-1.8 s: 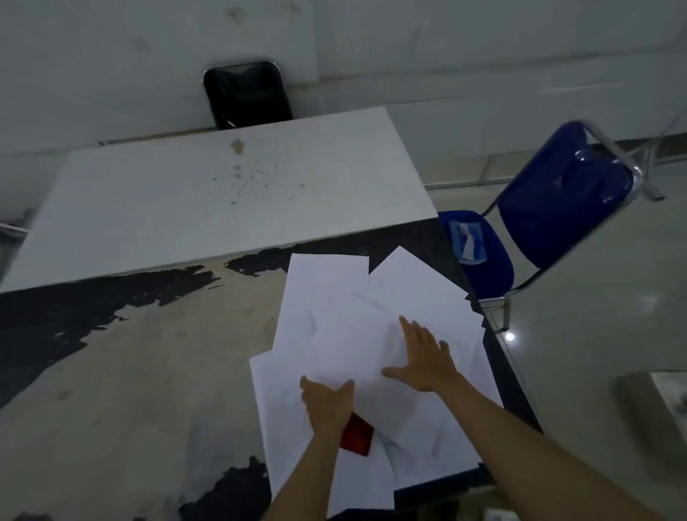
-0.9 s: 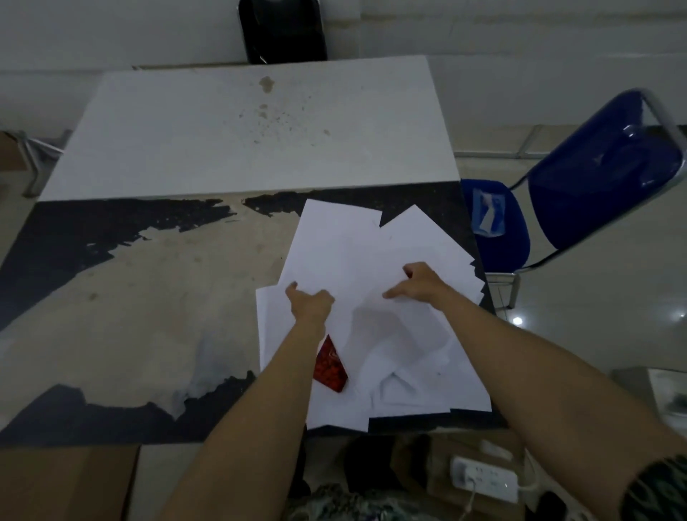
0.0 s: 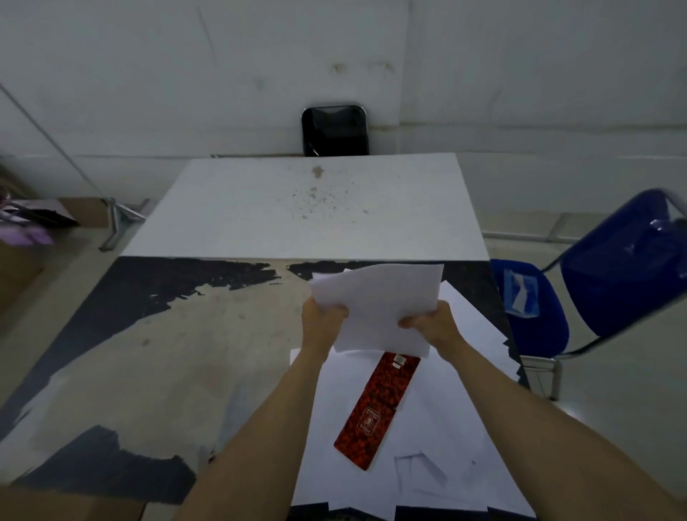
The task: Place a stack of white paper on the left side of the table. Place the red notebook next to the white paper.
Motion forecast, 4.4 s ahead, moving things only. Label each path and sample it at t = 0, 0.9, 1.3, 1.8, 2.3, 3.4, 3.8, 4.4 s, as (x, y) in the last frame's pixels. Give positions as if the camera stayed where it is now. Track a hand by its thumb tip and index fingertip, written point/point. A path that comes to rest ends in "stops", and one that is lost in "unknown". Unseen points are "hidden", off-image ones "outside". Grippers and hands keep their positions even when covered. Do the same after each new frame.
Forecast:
stack of white paper: (378, 307) (241, 297) (241, 308) (233, 299) stops
red patterned notebook: (368, 424) (368, 424) (368, 424) (368, 424) (368, 424) (358, 345) (314, 313) (174, 281)
left hand: (346, 315)/(343, 297) (207, 278)/(209, 273) (209, 291)/(209, 286) (246, 280)/(224, 263) (330, 327)/(301, 292) (384, 356)/(341, 313) (342, 331)/(291, 296) (199, 301)/(154, 284)
right hand: (400, 327)/(403, 311) (263, 284)/(266, 278) (263, 293)/(269, 284) (259, 288)/(290, 263) (327, 323)/(359, 291) (362, 327)/(363, 335) (328, 314)/(329, 307) (203, 280)/(199, 276)

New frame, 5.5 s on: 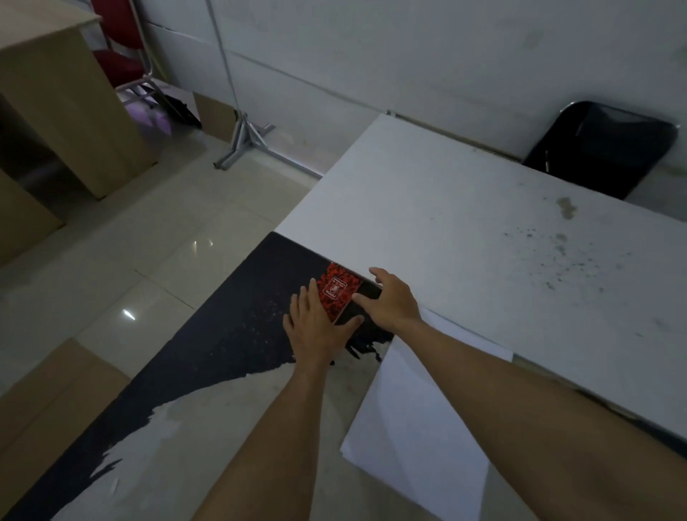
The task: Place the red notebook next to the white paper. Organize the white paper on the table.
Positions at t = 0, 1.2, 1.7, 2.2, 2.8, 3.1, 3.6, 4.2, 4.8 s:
left hand: (361, 313)/(307, 278) outside outside outside outside outside outside outside outside
right hand: (351, 293)/(371, 269) outside outside outside outside outside outside outside outside

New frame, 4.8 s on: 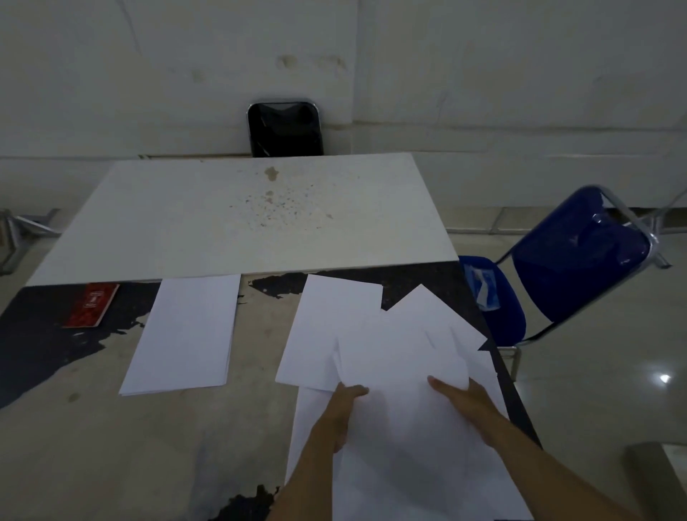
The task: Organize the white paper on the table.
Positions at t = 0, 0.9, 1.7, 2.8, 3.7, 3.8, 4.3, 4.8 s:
stack of white paper: (406, 414) (372, 229) (360, 304) (295, 283) (191, 328) (190, 328) (182, 325) (180, 327)
left hand: (372, 393)/(365, 389) (325, 256)/(318, 238) (326, 293)/(318, 276) (267, 281)/(243, 234) (168, 321)/(166, 294) (173, 322)/(160, 293) (165, 386)/(134, 323) (167, 379)/(139, 328)
right hand: (430, 379)/(441, 376) (384, 268)/(400, 243) (379, 292)/(386, 277) (314, 254)/(336, 216) (208, 321)/(226, 290) (206, 320)/(227, 291) (193, 314)/(205, 264) (184, 318)/(196, 280)

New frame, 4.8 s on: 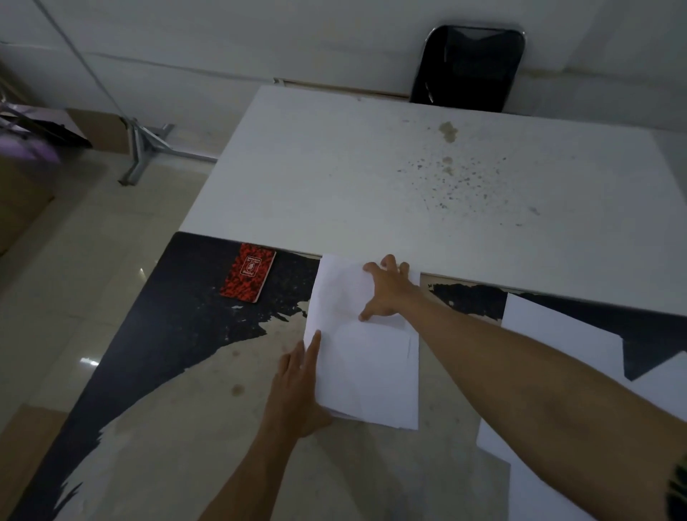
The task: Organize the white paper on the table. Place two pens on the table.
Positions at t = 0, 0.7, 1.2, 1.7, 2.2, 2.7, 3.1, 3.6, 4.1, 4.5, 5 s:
clear pen with black cap: outside outside outside outside outside outside (663, 472) (389, 275) (297, 221) (302, 214) (303, 214)
black pen: (642, 514) (642, 514) (642, 514) (642, 514) outside outside outside (488, 307) (340, 243) (323, 230) (326, 229)
left hand: (350, 410)/(316, 330) (349, 418)/(312, 339) (345, 415)/(312, 337) (355, 422)/(329, 340) (601, 497)/(565, 467) outside outside/(654, 516) (388, 315)/(379, 311) (288, 245)/(288, 250) (289, 233)/(293, 234) (296, 237)/(291, 236)
right hand: (357, 322)/(366, 270) (381, 404)/(408, 310) (392, 435)/(406, 344) (397, 443)/(419, 358) (628, 494)/(649, 468) outside outside (486, 313)/(494, 311) (336, 244)/(343, 239) (318, 230)/(327, 229) (327, 227)/(350, 216)

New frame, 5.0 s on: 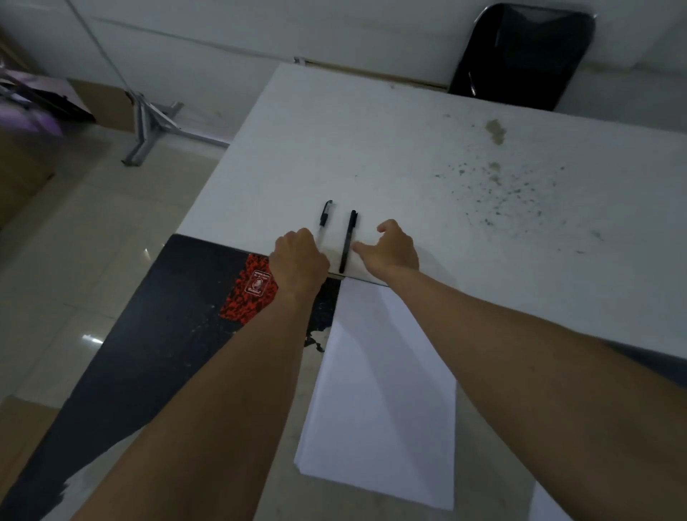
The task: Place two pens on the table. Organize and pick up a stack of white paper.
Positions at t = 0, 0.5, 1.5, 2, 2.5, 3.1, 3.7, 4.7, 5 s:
left hand: (315, 252)/(309, 251) (560, 422)/(488, 336) outside outside outside outside outside outside outside
right hand: (353, 242)/(380, 229) (589, 414)/(641, 339) outside outside outside outside outside outside outside

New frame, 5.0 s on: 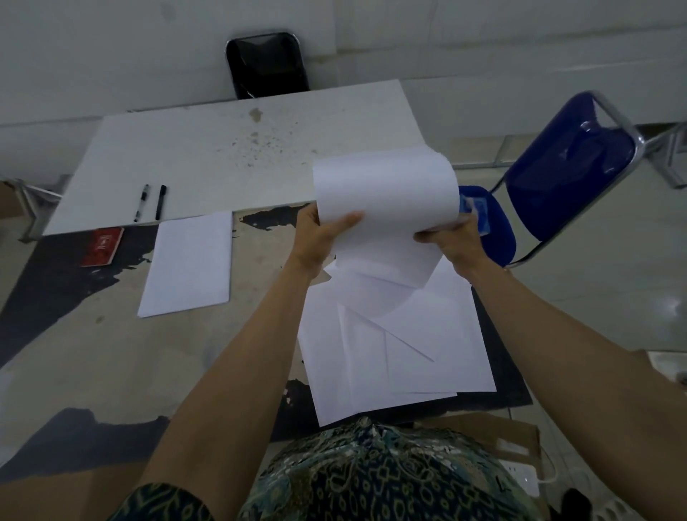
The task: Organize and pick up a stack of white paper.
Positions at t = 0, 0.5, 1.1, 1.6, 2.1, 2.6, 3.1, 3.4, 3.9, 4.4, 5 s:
stack of white paper: (384, 218) (391, 241) (384, 246) (389, 268) (398, 286) (396, 295) (356, 279) (329, 244) (327, 252) (335, 245) (340, 231)
left hand: (358, 220)/(356, 208) (365, 238)/(355, 206) (350, 254)/(344, 246) (370, 281)/(350, 272) (392, 300)/(365, 310) (374, 304)/(357, 303) (333, 292)/(315, 276) (298, 267)/(291, 247) (294, 238)/(289, 220) (300, 227)/(296, 211) (313, 244)/(304, 225)
right hand: (417, 242)/(430, 217) (411, 249)/(425, 216) (405, 254)/(418, 232) (409, 251)/(409, 224) (406, 270)/(413, 242) (400, 272)/(417, 257) (380, 262)/(373, 247) (359, 243)/(356, 225) (352, 243)/(355, 222) (358, 238)/(367, 213) (362, 242)/(371, 220)

